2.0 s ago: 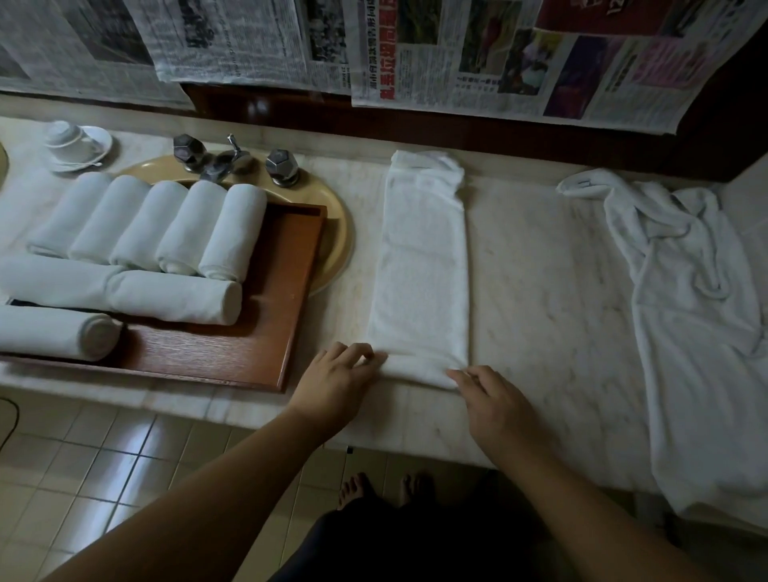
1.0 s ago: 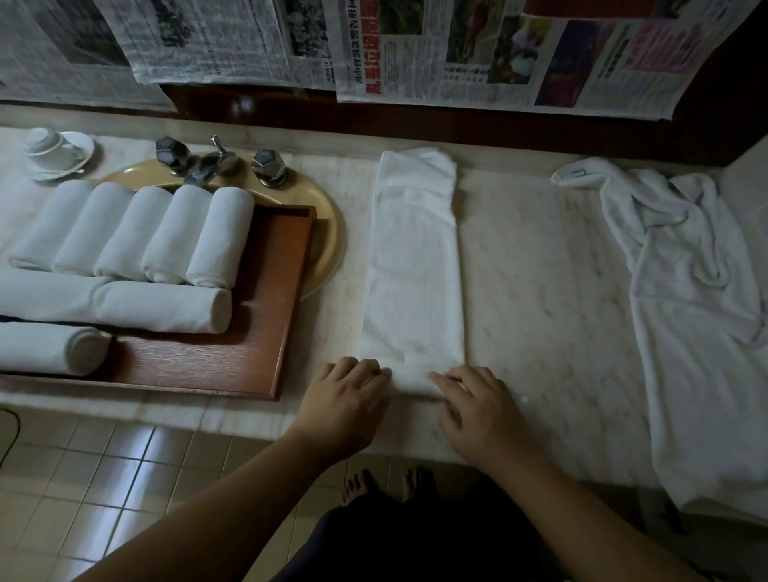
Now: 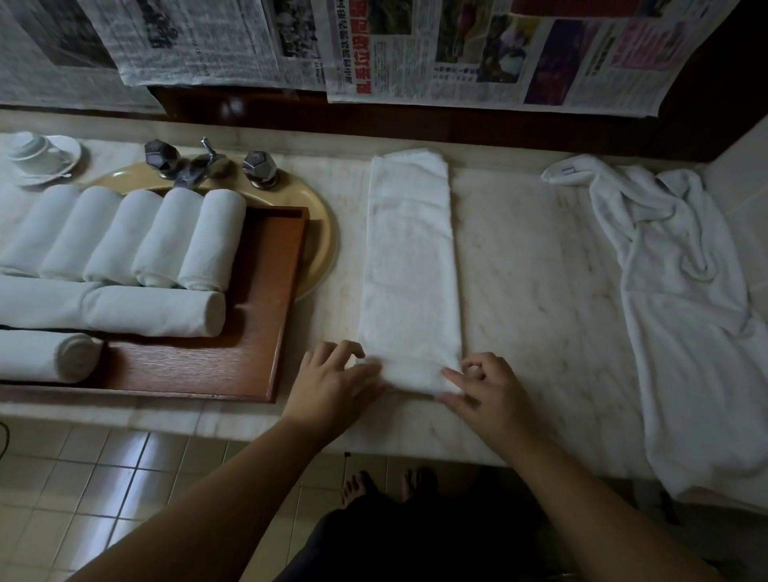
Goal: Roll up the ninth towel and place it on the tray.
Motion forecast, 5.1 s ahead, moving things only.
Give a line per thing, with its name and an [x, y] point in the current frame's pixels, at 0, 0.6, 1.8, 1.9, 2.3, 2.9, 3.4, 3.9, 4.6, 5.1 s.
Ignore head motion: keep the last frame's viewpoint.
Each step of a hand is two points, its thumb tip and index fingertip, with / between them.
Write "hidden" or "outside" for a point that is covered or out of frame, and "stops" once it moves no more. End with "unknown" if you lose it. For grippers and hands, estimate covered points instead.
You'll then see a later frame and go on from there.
white hand towel: [410, 276] [412, 270] [417, 260] [420, 266] [420, 280] [420, 274] [419, 265] [425, 288] [427, 284] [434, 284]
left hand: [383, 381]/[375, 366] [376, 349]/[365, 340] [382, 331]/[378, 327] [388, 355]/[384, 335] [380, 373]/[378, 349] [392, 343]/[391, 329] [390, 313]/[379, 317] [385, 370]/[384, 343] [389, 330]/[384, 328] [399, 336]/[390, 316]
right hand: [441, 392]/[447, 372] [456, 355]/[457, 356] [461, 359]/[456, 340] [457, 375]/[459, 344] [454, 383]/[454, 343] [449, 360]/[448, 340] [454, 323]/[457, 330] [452, 382]/[460, 357] [455, 346]/[458, 341] [464, 353]/[465, 337]

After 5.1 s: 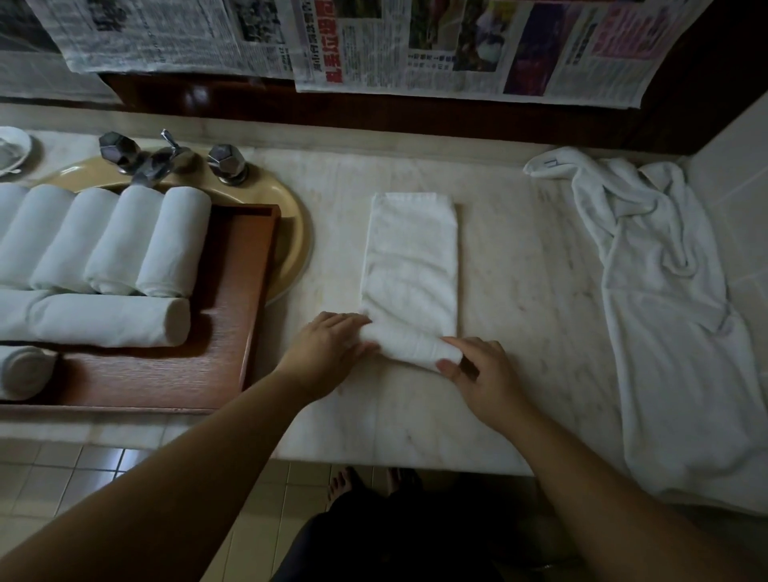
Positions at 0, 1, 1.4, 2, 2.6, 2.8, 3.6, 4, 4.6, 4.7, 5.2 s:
white hand towel: [410, 286] [398, 314] [398, 316] [398, 306] [400, 311] [400, 309] [398, 323] [399, 328] [401, 321] [400, 319] [399, 311]
left hand: [374, 342]/[366, 319] [379, 366]/[366, 348] [373, 394]/[365, 361] [354, 337]/[360, 334] [382, 378]/[365, 353] [372, 370]/[364, 340] [361, 341]/[359, 337] [364, 351]/[358, 347] [361, 336]/[357, 327] [358, 326]/[358, 330] [365, 309]/[357, 310]
right hand: [440, 359]/[444, 340] [440, 384]/[445, 357] [440, 394]/[440, 363] [444, 344]/[436, 334] [432, 380]/[434, 350] [434, 375]/[435, 341] [432, 333]/[441, 333] [439, 361]/[441, 342] [440, 333]/[438, 324] [441, 322]/[439, 320] [436, 305]/[443, 312]

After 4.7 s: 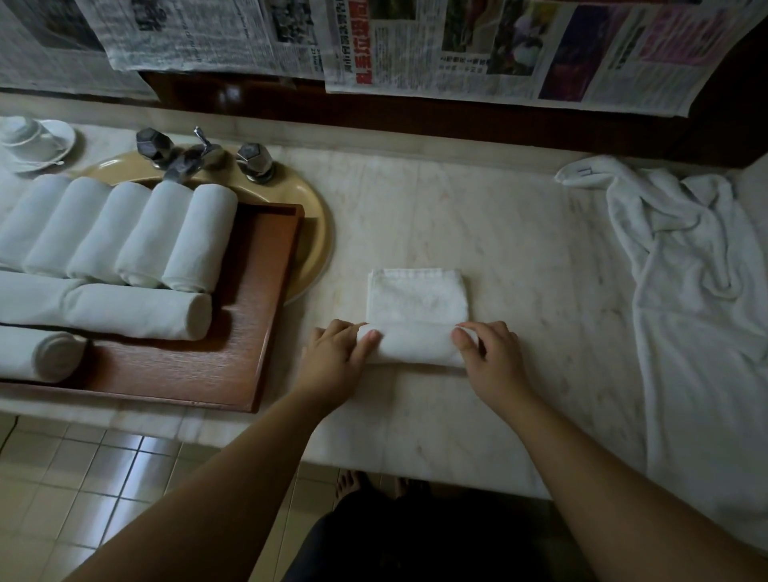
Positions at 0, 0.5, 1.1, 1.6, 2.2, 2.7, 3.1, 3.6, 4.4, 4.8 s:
white hand towel: [416, 326] [412, 319] [422, 311] [420, 292] [425, 332] [427, 312] [420, 318] [417, 338] outside outside
left hand: [374, 332]/[374, 335] [381, 316]/[374, 316] [383, 313]/[378, 300] [384, 282]/[376, 276] [396, 353]/[380, 322] [390, 306]/[381, 307] [397, 297]/[360, 317] [400, 284]/[392, 320] [178, 355]/[189, 352] [37, 372]/[58, 377]
right hand: [458, 333]/[457, 330] [454, 315]/[461, 322] [451, 324]/[458, 311] [450, 290]/[465, 285] [447, 363]/[459, 328] [458, 314]/[458, 314] [451, 304]/[451, 294] [440, 364]/[443, 315] [276, 390]/[303, 314] [125, 391]/[150, 369]

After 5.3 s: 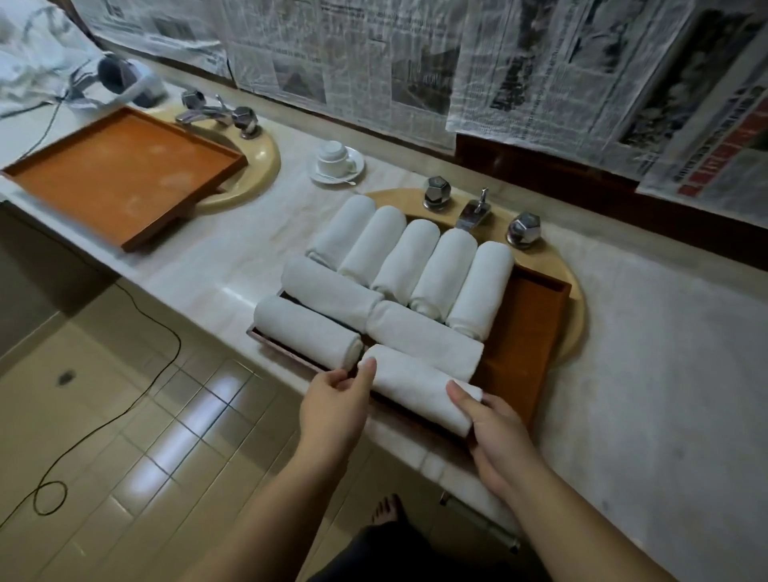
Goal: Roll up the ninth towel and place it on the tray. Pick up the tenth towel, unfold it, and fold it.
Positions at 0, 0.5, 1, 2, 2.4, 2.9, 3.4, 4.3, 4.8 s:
left hand: [371, 355]/[359, 376] [391, 398]/[383, 357] [390, 408]/[410, 362] outside outside outside unknown
right hand: [446, 386]/[447, 387] [436, 370]/[461, 384] [469, 380]/[473, 386] outside outside outside unknown

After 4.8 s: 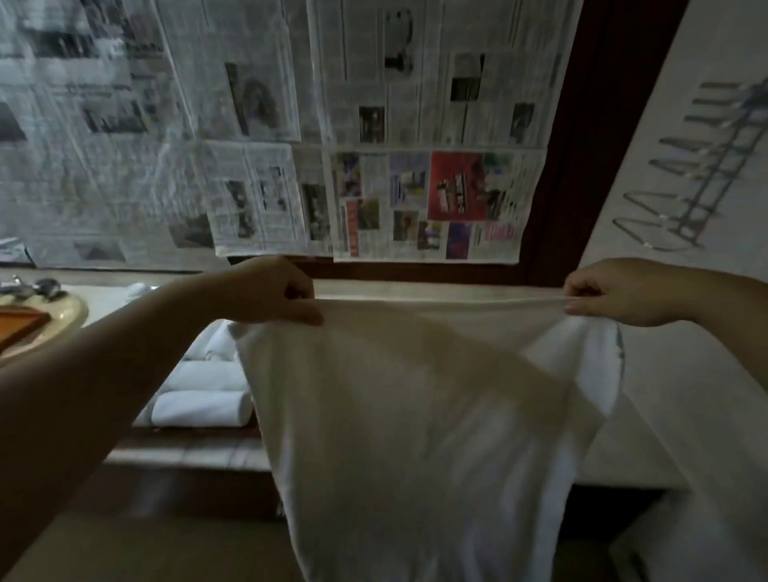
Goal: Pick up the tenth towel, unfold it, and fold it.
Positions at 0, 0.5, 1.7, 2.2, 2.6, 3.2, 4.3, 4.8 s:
white hand towel with faint stain: [426, 432] [452, 443] [434, 391] [431, 388] [429, 389] [433, 379] [392, 389] [401, 403]
left hand: [323, 317]/[299, 318] [344, 376]/[320, 372] [351, 299]/[344, 305] [362, 291]/[350, 296] [518, 368]/[507, 378] [533, 382]/[530, 385] [389, 374]/[377, 381] [376, 372]/[385, 385]
right hand: [561, 307]/[571, 316] [571, 391]/[599, 391] [499, 310]/[514, 317] [495, 301]/[508, 316] [502, 320]/[507, 327] [514, 301]/[514, 304] [375, 330]/[373, 316] [375, 333]/[375, 318]

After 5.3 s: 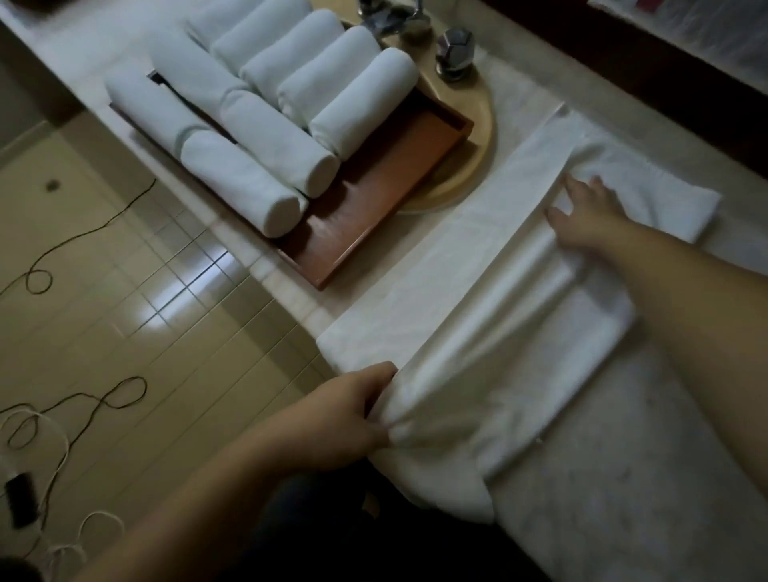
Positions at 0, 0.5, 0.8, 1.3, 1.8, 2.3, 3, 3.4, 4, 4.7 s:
white hand towel with faint stain: [510, 312] [511, 303] [497, 317] [508, 327] [544, 343] [551, 334] [527, 330] stops
left hand: [390, 429]/[401, 408] [330, 389]/[344, 378] [391, 329]/[374, 336] [404, 349]/[388, 360] [442, 366]/[414, 369] [425, 353]/[421, 360] [402, 334]/[388, 354] [392, 327]/[382, 347] [440, 298]/[429, 308] [422, 313]/[413, 318]
right hand: [543, 209]/[568, 181] [543, 208]/[569, 179] [592, 169]/[595, 156] [603, 183]/[622, 163] [645, 200]/[658, 181] [657, 151]/[665, 164] [615, 152]/[630, 171] [619, 151]/[621, 164] [611, 153]/[620, 161] [593, 175]/[604, 176]

